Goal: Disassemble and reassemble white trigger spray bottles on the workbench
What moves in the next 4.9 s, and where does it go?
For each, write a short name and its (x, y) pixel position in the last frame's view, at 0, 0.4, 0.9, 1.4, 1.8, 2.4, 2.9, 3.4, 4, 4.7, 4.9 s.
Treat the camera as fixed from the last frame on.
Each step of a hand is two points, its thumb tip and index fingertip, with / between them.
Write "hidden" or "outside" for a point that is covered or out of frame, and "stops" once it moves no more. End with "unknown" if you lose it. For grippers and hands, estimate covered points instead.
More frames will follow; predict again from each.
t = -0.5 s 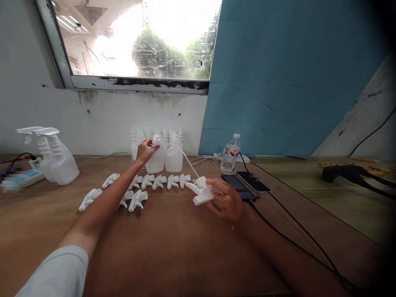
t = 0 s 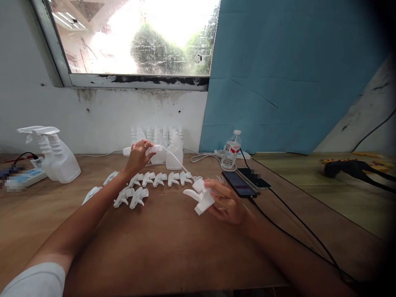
white plastic spray bottle body: (137, 151) (134, 150) (152, 157) (177, 194) (176, 194) (175, 194) (174, 195) stops
white trigger sprayer head with dip tube: (203, 198) (200, 202) (203, 179) (182, 155) (177, 152) stops
left hand: (155, 152)/(154, 148) (153, 152)/(153, 147) (168, 166)/(171, 159) (185, 183)/(179, 171) (182, 183)/(173, 171) (172, 146)/(173, 145) (170, 146)/(172, 145) (170, 147)/(172, 146) (169, 147)/(171, 148) (142, 171)/(154, 144) (123, 178)/(135, 166)
right hand: (208, 202)/(210, 199) (206, 206)/(205, 205) (208, 188)/(213, 181) (191, 157)/(187, 154) (183, 155)/(178, 154) (176, 158)/(173, 156) (174, 162)/(170, 164) (168, 164)/(170, 169) (176, 163)/(171, 164) (171, 173)/(160, 164) (172, 174)/(161, 166)

